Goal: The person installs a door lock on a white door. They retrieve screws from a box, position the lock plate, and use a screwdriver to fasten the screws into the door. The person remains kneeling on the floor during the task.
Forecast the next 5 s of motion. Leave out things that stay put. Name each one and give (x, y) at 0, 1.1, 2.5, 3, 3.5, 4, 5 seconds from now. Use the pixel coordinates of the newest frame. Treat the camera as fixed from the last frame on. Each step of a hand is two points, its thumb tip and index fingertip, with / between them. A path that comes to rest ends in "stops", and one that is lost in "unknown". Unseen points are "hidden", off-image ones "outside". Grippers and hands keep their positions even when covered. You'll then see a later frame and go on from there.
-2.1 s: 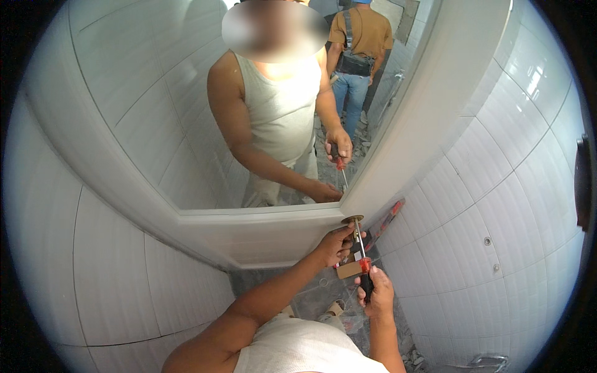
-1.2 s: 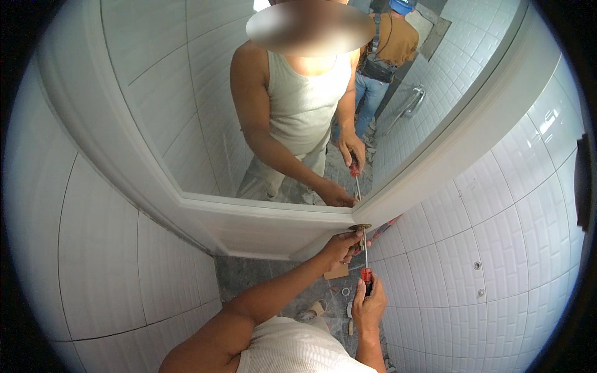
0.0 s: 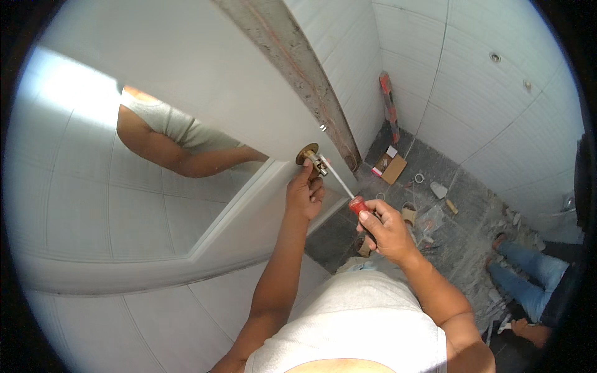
red and black screwdriver: (355, 202) (338, 198) (336, 198) (331, 192) (334, 175) (324, 191) hidden
brass door lock: (312, 159) (290, 158) (299, 164) (300, 155) (294, 129) (296, 149) hidden
white door with mirror panel: (201, 191) (197, 191) (190, 192) (191, 182) (170, 50) (198, 99) hidden
left hand: (305, 161)/(315, 161) (294, 170)/(298, 167) (298, 166)/(303, 174) (299, 153)/(303, 161) (295, 135)/(297, 139) (298, 150)/(303, 157) (349, 115)/(350, 116)
right hand: (362, 213)/(359, 210) (342, 214)/(346, 206) (341, 204)/(342, 211) (328, 206)/(342, 199) (325, 180)/(332, 188) (324, 199)/(333, 201) (356, 176)/(368, 170)

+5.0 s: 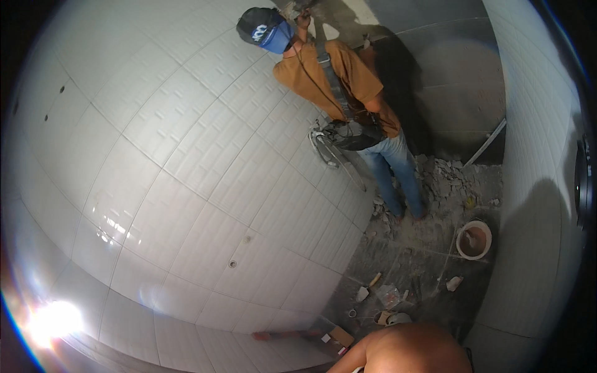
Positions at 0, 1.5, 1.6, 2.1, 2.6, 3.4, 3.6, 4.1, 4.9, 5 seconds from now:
left hand: (248, 370)/(252, 370) outside outside outside outside outside outside outside outside outside
right hand: outside/(286, 371) outside/(300, 372) outside outside outside outside outside outside outside outside

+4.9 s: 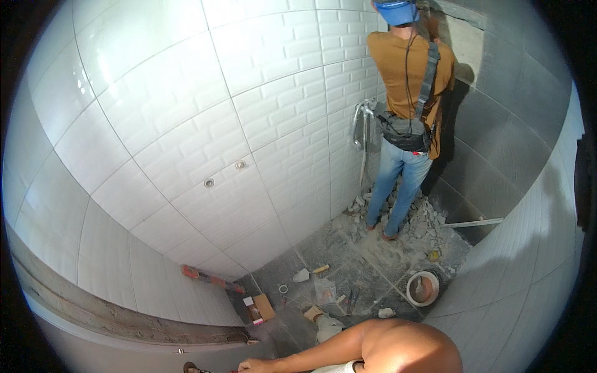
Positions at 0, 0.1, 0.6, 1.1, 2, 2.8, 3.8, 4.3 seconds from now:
red and black screwdriver: (234, 371) hidden hidden hidden hidden (239, 361) (237, 371) outside
brass door lock: (191, 368) (189, 364) (188, 360) (187, 357) (192, 359) (194, 360) (198, 371) (207, 371)
white door with mirror panel: (107, 359) (100, 353) (82, 344) (77, 345) (72, 342) (70, 343) outside outside
left hand: (191, 368)/(198, 367) (191, 366)/(198, 365) (194, 363)/(194, 360) (196, 360)/(189, 355) (200, 361)/(192, 354) (201, 362)/(192, 354) (204, 367)/(203, 365) (213, 366)/(220, 371)
right hand: outside outside/(235, 370) outside/(228, 370) outside/(233, 372) (240, 372)/(231, 367) (244, 370)/(239, 367) outside/(243, 372) outside

